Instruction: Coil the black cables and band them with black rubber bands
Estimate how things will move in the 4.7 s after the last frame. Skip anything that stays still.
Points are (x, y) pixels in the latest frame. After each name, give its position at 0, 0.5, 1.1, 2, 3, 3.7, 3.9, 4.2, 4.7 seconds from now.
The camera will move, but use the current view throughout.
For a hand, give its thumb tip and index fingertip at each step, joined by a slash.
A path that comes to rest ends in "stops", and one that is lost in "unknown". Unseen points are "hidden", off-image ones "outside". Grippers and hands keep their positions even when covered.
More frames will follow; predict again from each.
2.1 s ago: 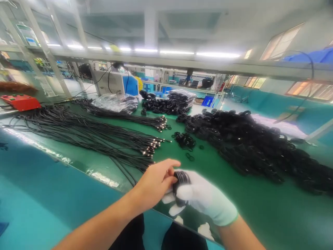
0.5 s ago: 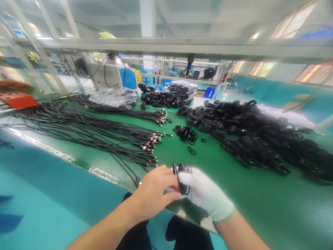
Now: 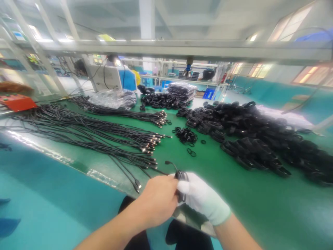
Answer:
black cable: (181, 186) (182, 180) (183, 178) (183, 182) (184, 177) (189, 166) (193, 165) (201, 155) (203, 164)
black rubber band: (189, 151) (189, 151) (189, 151) (189, 151) (189, 151) (189, 151) (189, 149) (186, 153) (188, 167)
left hand: (174, 192)/(176, 197) (180, 192)/(177, 195) (177, 186)/(177, 191) (173, 168)/(175, 171) (174, 169)/(179, 167) (181, 146)/(183, 147) (187, 150)/(189, 148) (186, 151)/(183, 153) (179, 158)/(176, 164)
right hand: (178, 183)/(168, 179) (180, 177)/(174, 176) (181, 173)/(178, 175) (180, 180)/(171, 177) (177, 179)/(175, 178) (185, 169)/(179, 164) (189, 164)/(183, 160) (189, 153)/(191, 152) (206, 170)/(191, 163)

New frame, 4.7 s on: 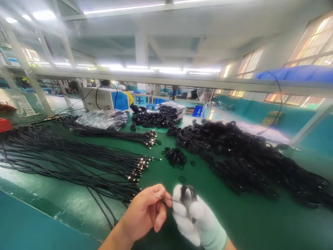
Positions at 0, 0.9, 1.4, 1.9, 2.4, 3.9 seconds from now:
black cable: (189, 198) (172, 202) (181, 202) (180, 197) (176, 197) (171, 193)
black rubber band: (175, 201) (176, 219) (174, 213) hidden hidden hidden
left hand: (164, 192)/(161, 199) (172, 226)/(176, 199) (165, 205)/(167, 215) (171, 190)/(180, 182) (168, 186)/(175, 183) (165, 181)/(172, 179)
right hand: (190, 207)/(176, 197) (165, 219)/(171, 180) (174, 220)/(170, 197) (174, 212)/(169, 200) (181, 187)/(168, 196) (174, 192)/(166, 185)

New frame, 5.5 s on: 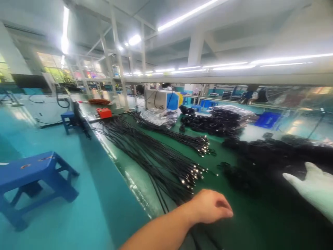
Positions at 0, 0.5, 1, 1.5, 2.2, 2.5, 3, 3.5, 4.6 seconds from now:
black cable: hidden hidden (142, 174) (159, 159) (193, 144) (241, 238) (265, 240) (273, 228) outside
left hand: (235, 217)/(235, 215) (149, 171)/(153, 172) (142, 169)/(142, 165) (148, 150)/(148, 147) (168, 128)/(169, 126) (208, 187)/(215, 181) (256, 214)/(255, 221) (227, 214)/(225, 221) (259, 223)/(255, 225)

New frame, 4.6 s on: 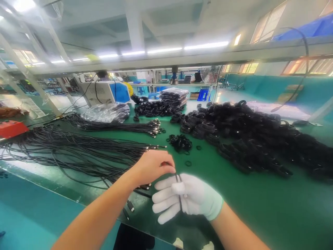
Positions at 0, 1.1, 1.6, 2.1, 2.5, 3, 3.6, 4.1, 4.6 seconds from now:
black cable: (179, 189) (188, 182) (177, 194) (186, 175) (173, 194) (168, 198) (178, 181) (165, 197) (170, 207)
right hand: (176, 187)/(161, 188) (187, 174)/(179, 171) (174, 190)/(162, 189) (184, 163)/(178, 159) (168, 188)/(161, 183) (167, 189)/(162, 184) (177, 166)/(171, 160) (159, 194)/(151, 189) (167, 199)/(160, 201)

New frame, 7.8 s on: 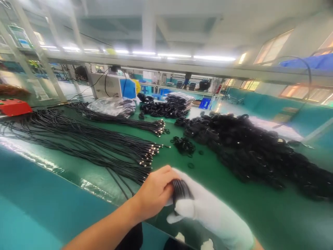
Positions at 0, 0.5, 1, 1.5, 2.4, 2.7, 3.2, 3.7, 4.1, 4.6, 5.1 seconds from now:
black cable: (181, 193) (181, 186) (180, 184) (178, 188) (186, 182) (196, 174) (203, 164) (204, 177) (195, 177) (188, 176) (184, 178)
black rubber band: (191, 166) (191, 166) (191, 166) (191, 166) (191, 166) (191, 166) (187, 162) (187, 179) (182, 191) (184, 169) hidden
left hand: (170, 183)/(181, 186) (175, 175)/(178, 173) (172, 174)/(174, 174) (171, 181)/(172, 177) (169, 170)/(170, 167) (183, 161)/(184, 162) (188, 159)/(185, 164) (179, 168)/(179, 177) (176, 195)/(178, 193) (178, 188)/(186, 166) (179, 187)/(178, 183)
right hand: (172, 208)/(168, 178) (179, 187)/(170, 184) (175, 184)/(168, 182) (170, 192)/(166, 191) (181, 180)/(175, 177) (190, 171)/(187, 168) (193, 160)/(194, 159) (211, 186)/(195, 179) (196, 178)/(187, 176) (182, 186)/(175, 177) (180, 186)/(178, 167)

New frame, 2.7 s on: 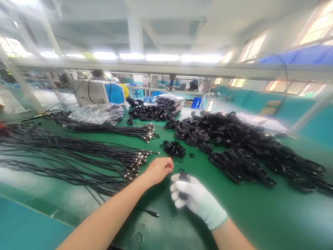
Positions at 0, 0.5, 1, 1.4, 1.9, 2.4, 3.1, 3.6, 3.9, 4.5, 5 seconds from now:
black cable: (184, 186) (192, 173) (189, 193) (181, 192) (174, 190) (172, 191) (181, 189) (173, 190) (171, 185) (169, 184) (168, 188)
black rubber band: (181, 171) (176, 171) (172, 195) (168, 209) (171, 180) hidden hidden hidden hidden hidden hidden
left hand: (171, 170)/(173, 170) (175, 168)/(172, 174) (161, 185)/(162, 194) (160, 215)/(163, 213) (164, 206)/(172, 178) (166, 204)/(165, 198) (169, 177)/(173, 173) (168, 181)/(174, 178) (164, 176)/(170, 174) (161, 177)/(168, 169) (162, 176)/(168, 174)
right hand: (176, 183)/(174, 180) (180, 169)/(183, 167) (196, 204)/(180, 195) (181, 193)/(173, 190) (167, 204)/(161, 192) (167, 202)/(165, 178) (177, 204)/(169, 179) (177, 186)/(166, 189) (178, 176)/(163, 186) (169, 193)/(164, 178) (171, 190)/(161, 183)

